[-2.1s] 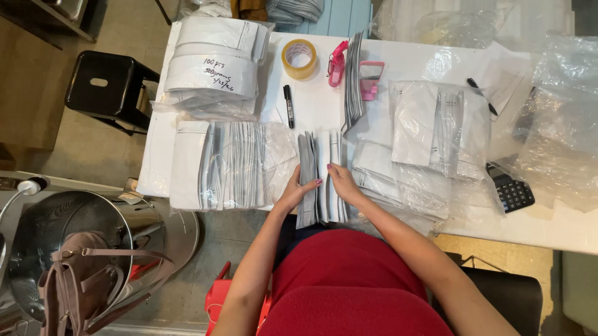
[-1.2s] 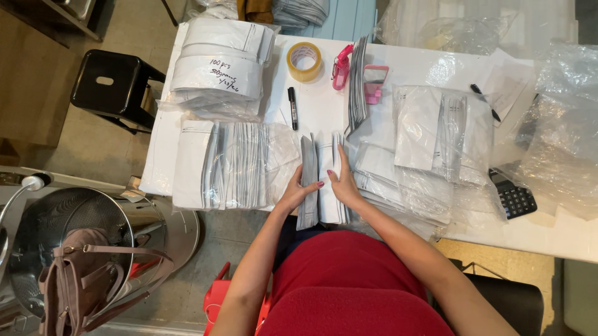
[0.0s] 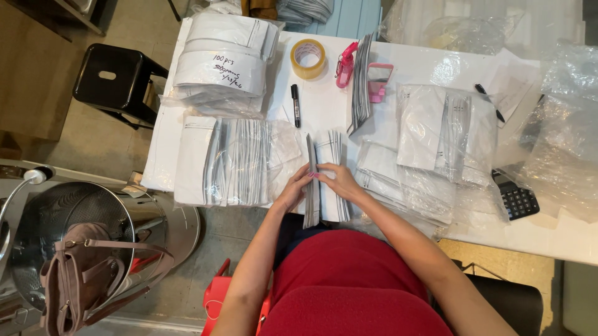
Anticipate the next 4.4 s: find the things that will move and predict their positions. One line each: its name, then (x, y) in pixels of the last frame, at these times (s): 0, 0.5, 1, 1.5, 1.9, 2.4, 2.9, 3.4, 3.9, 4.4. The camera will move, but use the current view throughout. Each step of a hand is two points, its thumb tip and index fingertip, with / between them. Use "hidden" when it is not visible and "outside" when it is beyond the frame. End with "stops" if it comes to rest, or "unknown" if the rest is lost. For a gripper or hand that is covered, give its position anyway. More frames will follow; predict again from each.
right hand: (315, 174)/(314, 164) (312, 180)/(317, 168) (323, 175)/(320, 168) (326, 178)/(312, 162) (305, 181)/(312, 169) (317, 178)/(313, 166) (321, 176)/(310, 155) (314, 179)/(310, 170) (310, 181)/(313, 169) (319, 177)/(343, 142)

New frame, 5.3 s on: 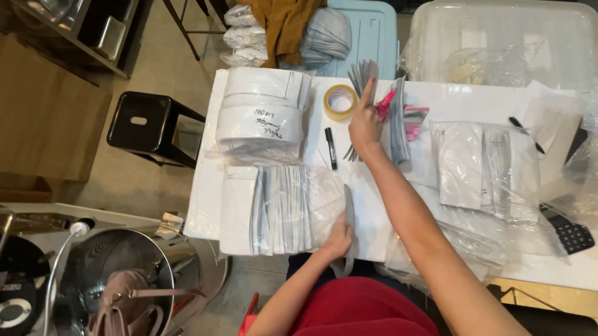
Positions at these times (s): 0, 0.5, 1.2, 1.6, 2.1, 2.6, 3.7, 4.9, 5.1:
stack of white and grey pouches: (363, 110) (360, 121) (351, 117) stops
thin bunch of white pouches: (348, 224) (343, 225) (345, 218) (346, 211) (349, 210) (349, 209) (351, 217) hidden hidden
stack of white and grey pouches: hidden hidden hidden hidden hidden (504, 158) (496, 163) (365, 221) (367, 225)
clear plastic bag of white pouches: (486, 170) (486, 170) (486, 170) (486, 170) (487, 162) (481, 158) (473, 160) (479, 168) (479, 168)
left hand: (352, 225)/(349, 206) (347, 226)/(349, 205) (342, 216)/(329, 200) (341, 215)/(328, 192) (345, 215)/(332, 194) (345, 213)/(333, 194) (345, 215)/(343, 201) (361, 214)/(344, 197) (356, 215)/(351, 205)
right hand: (365, 115)/(373, 81) (361, 117)/(371, 89) (419, 241)/(419, 236) (505, 226)/(507, 219) (488, 186)/(510, 180) (487, 184)/(514, 172) (500, 185)/(502, 190) (367, 231)/(375, 215) (359, 238)/(378, 207)

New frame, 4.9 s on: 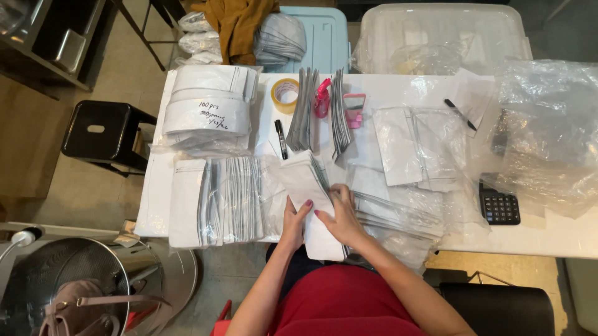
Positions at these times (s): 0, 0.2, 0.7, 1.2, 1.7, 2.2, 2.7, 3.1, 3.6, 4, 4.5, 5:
stack of white and grey pouches: (316, 205) (319, 210) (315, 210) (311, 212) (310, 214) (313, 213) (314, 211) (312, 212) (309, 211) (305, 209) stops
left hand: (310, 198)/(296, 185) (307, 201)/(305, 193) (320, 207)/(303, 195) (327, 206)/(301, 194) (319, 205)/(297, 194) (324, 215)/(297, 195) (321, 214)/(296, 193) (317, 214)/(293, 195) (317, 214)/(289, 195) (302, 210)/(303, 197) (316, 221)/(304, 208) (299, 209)/(303, 195)
right hand: (317, 214)/(325, 199) (309, 221)/(328, 192) (318, 213)/(326, 194) (318, 216)/(318, 199) (333, 212)/(333, 183) (312, 204)/(314, 201) (322, 200)/(317, 203) (327, 204)/(318, 190) (321, 201)/(313, 185) (323, 205)/(314, 193) (312, 201)/(314, 208) (306, 205)/(311, 205)

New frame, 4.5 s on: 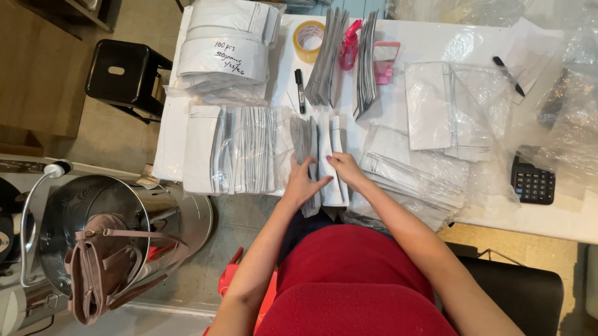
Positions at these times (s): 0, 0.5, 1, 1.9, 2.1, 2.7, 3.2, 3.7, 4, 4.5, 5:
left hand: (329, 177)/(318, 162) (312, 162)/(318, 148) (308, 160)/(315, 142) (306, 161)/(314, 145) (309, 158)/(313, 141) (316, 160)/(312, 140) (317, 159)/(312, 140) (319, 159)/(311, 139) (317, 159)/(310, 140) (320, 162)/(309, 140) (312, 157)/(310, 140)
right hand: (328, 158)/(329, 165) (321, 161)/(325, 162) (324, 159)/(323, 140) (326, 156)/(332, 130) (327, 160)/(316, 152) (312, 152)/(315, 152) (329, 156)/(328, 124) (310, 150)/(313, 149) (326, 151)/(322, 157) (312, 150)/(314, 149) (327, 151)/(331, 121)

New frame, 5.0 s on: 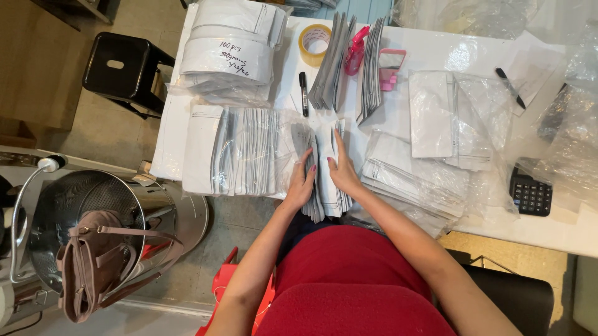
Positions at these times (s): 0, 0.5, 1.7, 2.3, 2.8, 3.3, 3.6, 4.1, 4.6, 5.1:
left hand: (315, 163)/(313, 145) (322, 165)/(314, 145) (333, 175)/(312, 145) (330, 173)/(310, 145) (330, 174)/(310, 146) (330, 174)/(310, 146) (330, 174)/(310, 146) (330, 174)/(309, 146) (330, 176)/(309, 146) (322, 169)/(308, 146)
right hand: (330, 157)/(335, 127) (316, 152)/(314, 153) (330, 151)/(324, 152) (339, 162)/(333, 151) (323, 160)/(327, 151) (333, 159)/(324, 149) (322, 160)/(324, 150) (334, 159)/(326, 153) (325, 164)/(320, 141) (328, 157)/(321, 147)

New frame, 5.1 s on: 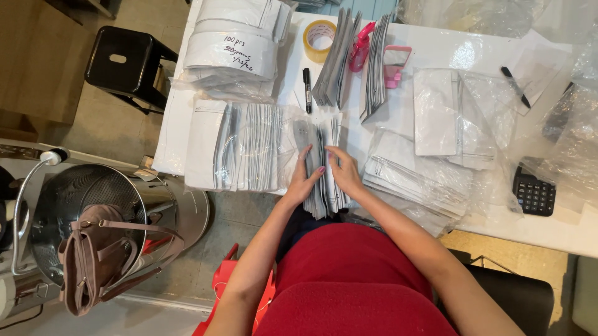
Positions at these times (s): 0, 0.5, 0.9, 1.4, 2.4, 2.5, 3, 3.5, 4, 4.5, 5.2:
left hand: (324, 165)/(311, 142) (323, 164)/(313, 143) (325, 166)/(320, 144) (325, 166)/(321, 144) (325, 166)/(321, 144) (325, 166)/(321, 144) (326, 166)/(318, 142) (321, 165)/(316, 141) (333, 174)/(324, 168) (325, 182)/(318, 175) (316, 172)/(313, 168)
right hand: (330, 154)/(324, 144) (337, 155)/(337, 131) (332, 154)/(323, 145) (322, 157)/(321, 156) (327, 156)/(322, 154) (332, 155)/(326, 156) (319, 154)/(318, 153) (334, 155)/(320, 146) (331, 159)/(358, 136) (353, 148)/(348, 148) (511, 73)/(514, 67)

